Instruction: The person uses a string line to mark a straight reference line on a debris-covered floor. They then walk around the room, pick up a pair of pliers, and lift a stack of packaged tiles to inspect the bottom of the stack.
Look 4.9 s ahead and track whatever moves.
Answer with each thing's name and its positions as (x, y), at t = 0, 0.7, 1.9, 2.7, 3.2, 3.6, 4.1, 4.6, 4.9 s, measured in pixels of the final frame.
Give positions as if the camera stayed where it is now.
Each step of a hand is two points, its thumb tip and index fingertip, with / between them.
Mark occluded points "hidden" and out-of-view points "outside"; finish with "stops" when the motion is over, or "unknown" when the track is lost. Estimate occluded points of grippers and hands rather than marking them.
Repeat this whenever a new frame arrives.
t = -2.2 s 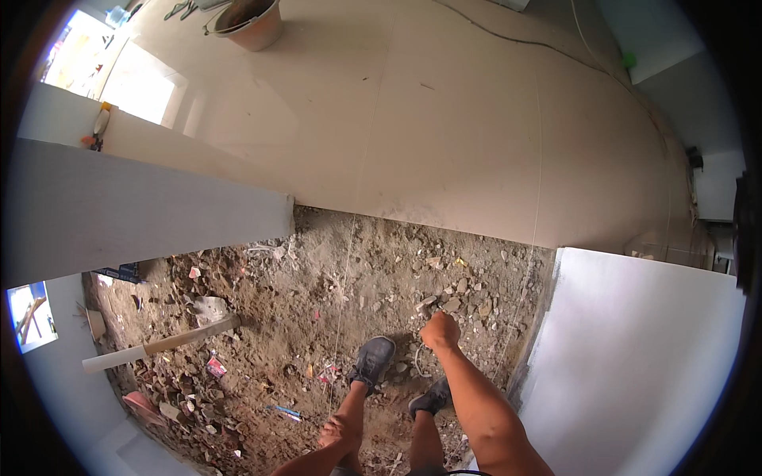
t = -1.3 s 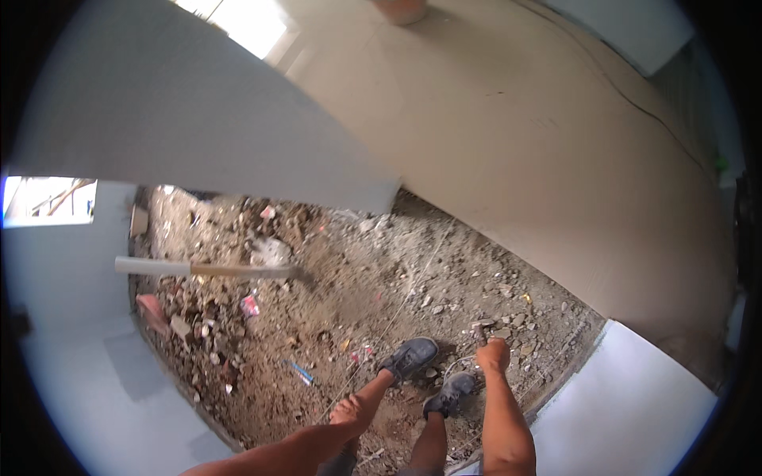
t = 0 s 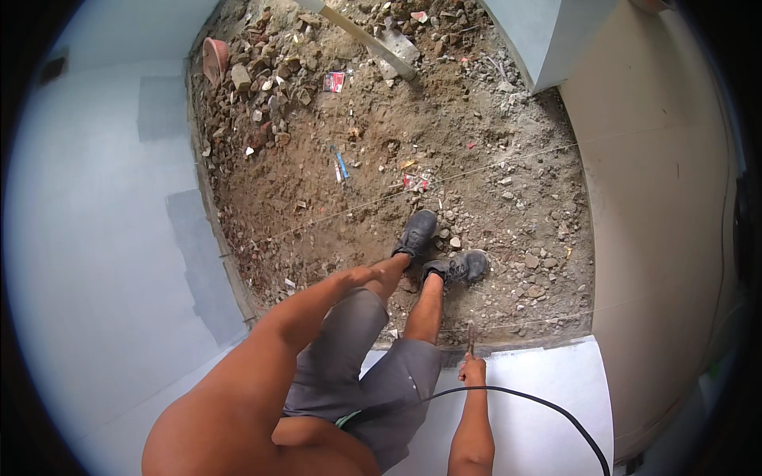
metal hammer: (470, 343) (466, 300) (448, 343) (454, 339) (451, 337) (464, 316) (424, 227) (382, 187) (374, 178)
left hand: (384, 275)/(372, 275) (354, 311)/(338, 300) (339, 304)/(340, 306) (356, 314)/(339, 301) (353, 301)/(346, 294) (386, 290)/(386, 270) (433, 242)/(431, 252) (387, 187)/(382, 201) (381, 169)/(379, 188)
right hand: (468, 351)/(465, 358) (457, 326)/(459, 328) (437, 332)/(438, 336) (439, 357)/(441, 359) (438, 346)/(437, 352) (449, 337)/(455, 343) (401, 277)/(404, 285) (472, 177)/(481, 179) (509, 109)/(521, 107)

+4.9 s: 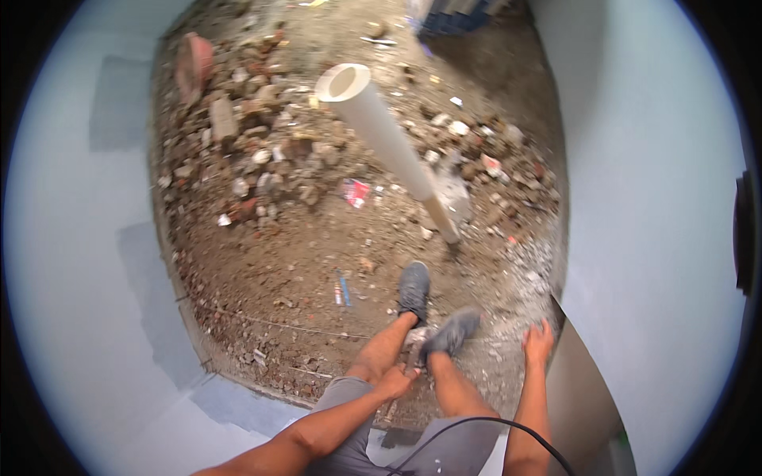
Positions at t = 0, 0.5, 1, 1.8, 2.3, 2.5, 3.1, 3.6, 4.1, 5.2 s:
metal hammer: (406, 370) (435, 351) (436, 354) (440, 355) (440, 354) (439, 355) (440, 354) (441, 354) (442, 352) (449, 349)
small metal nail: hidden hidden hidden hidden hidden hidden hidden hidden (547, 218) (540, 176)
left hand: (417, 372)/(407, 373) (442, 357)/(437, 366) (443, 360)/(439, 369) (448, 361)/(443, 369) (448, 360)/(443, 368) (448, 359)/(444, 366) (449, 359)/(444, 366) (450, 358)/(445, 366) (451, 357)/(447, 365) (459, 351)/(455, 359)
right hand: (532, 327)/(540, 320) (552, 246)/(554, 247) (547, 245)/(552, 248) (541, 241)/(547, 243) (537, 225)/(550, 216) (543, 229)/(555, 222) (545, 217)/(549, 223) (542, 216)/(542, 224) (544, 216)/(543, 223) (546, 171)/(544, 171)

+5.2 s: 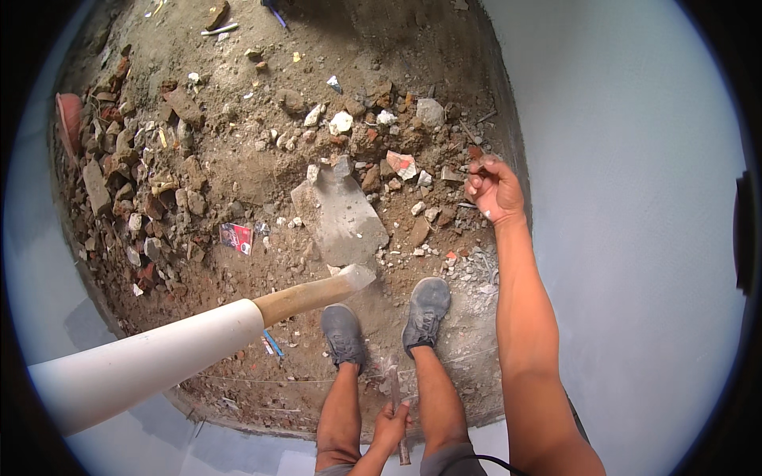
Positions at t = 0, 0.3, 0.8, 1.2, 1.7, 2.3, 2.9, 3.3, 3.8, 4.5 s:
metal hammer: (396, 401) (398, 399) (404, 400) (401, 399) (386, 408) (356, 450) (230, 414) (232, 400) (245, 378) (232, 368)
small metal nail: (481, 171) (473, 114) (460, 228) (438, 329) (409, 420) hidden hidden hidden hidden hidden
left hand: (408, 403)/(406, 410) (410, 401)/(409, 409) (414, 401)/(413, 408) (412, 402)/(411, 409) (403, 421)/(409, 414) (370, 446)/(378, 440) (242, 432)/(252, 429) (239, 415)/(252, 417) (248, 396)/(263, 401) (237, 380)/(250, 384)
right hand: (490, 162)/(487, 163) (473, 100)/(469, 98) (445, 81)/(447, 79) (449, 112)/(451, 115) (415, 426)/(418, 427) (380, 443)/(374, 433) (227, 414)/(227, 409) (208, 236)/(214, 214) (224, 200)/(230, 202) (227, 191)/(237, 193)

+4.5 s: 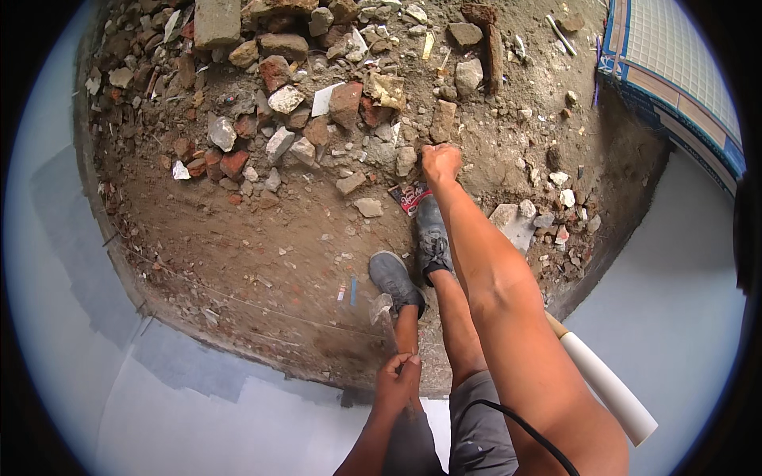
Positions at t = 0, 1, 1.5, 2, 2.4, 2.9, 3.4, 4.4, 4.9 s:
metal hammer: (392, 342) (381, 354) (366, 345) (332, 350) (313, 358) (396, 299) (655, 244) hidden hidden
left hand: (416, 359)/(416, 360) (415, 358)/(416, 357) (403, 364)/(402, 360) (378, 377)/(376, 367) (369, 393)/(362, 382) (465, 354)/(444, 337) unknown
right hand: (422, 146)/(430, 154) (418, 331)/(411, 339) (393, 350)/(396, 358) (366, 356)/(367, 369) (363, 370)/(340, 372) (467, 283)/(432, 288) (650, 173)/(651, 185) unknown

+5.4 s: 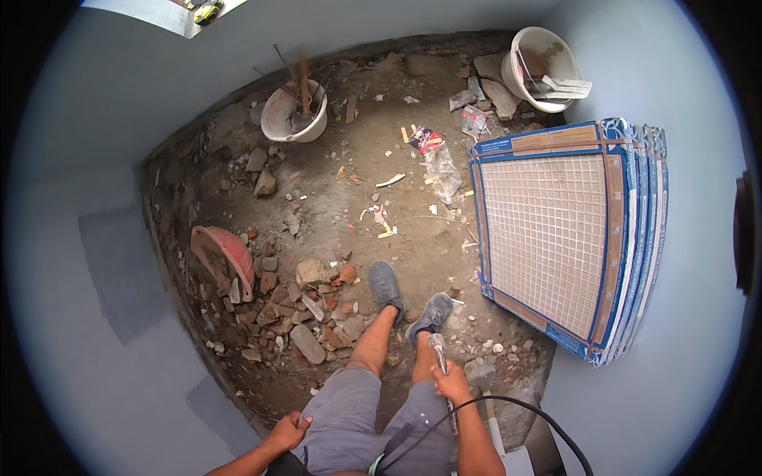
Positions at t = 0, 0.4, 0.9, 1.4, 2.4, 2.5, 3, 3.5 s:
metal hammer: (445, 375) (436, 372) (505, 343) (642, 298) (628, 311) stops
left hand: (314, 419)/(303, 421) (349, 426)/(328, 397) (355, 403)/(332, 378) (355, 396)/(337, 373) (360, 389)/(342, 367) (359, 388)/(340, 365) (339, 375)/(326, 348) (344, 377)/(334, 361)
right hand: (433, 368)/(436, 371) (430, 376)/(438, 374) (499, 351)/(509, 340) (638, 295)/(646, 290) (612, 285)/(634, 281) (612, 289)/(634, 285) (610, 286)/(630, 283) (385, 418)/(389, 414)

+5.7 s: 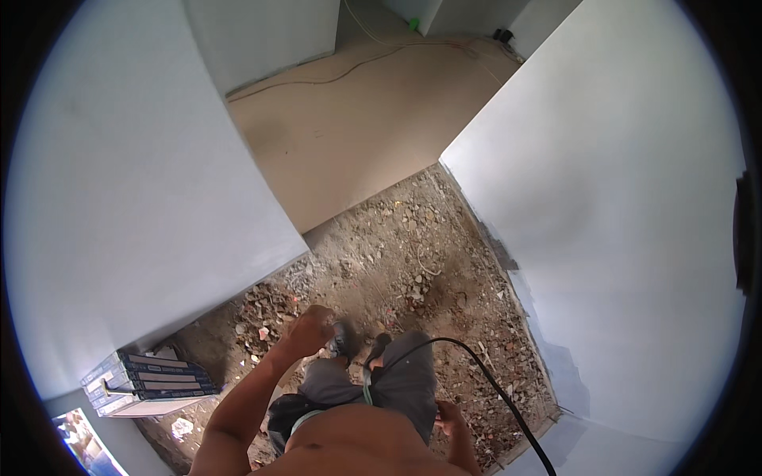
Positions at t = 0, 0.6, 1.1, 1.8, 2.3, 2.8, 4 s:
left hand: (335, 330)/(328, 311) (372, 203)/(357, 194) (472, 137)/(467, 148) (473, 57)/(471, 63) (492, 39)/(492, 42) (496, 8)/(491, 10) unknown
right hand: (438, 404)/(433, 405) (461, 261)/(463, 263) (468, 194)/(470, 192) (467, 120)/(468, 122) (495, 87)/(497, 87) (487, 66)/(486, 68) (455, 51)/(454, 51)

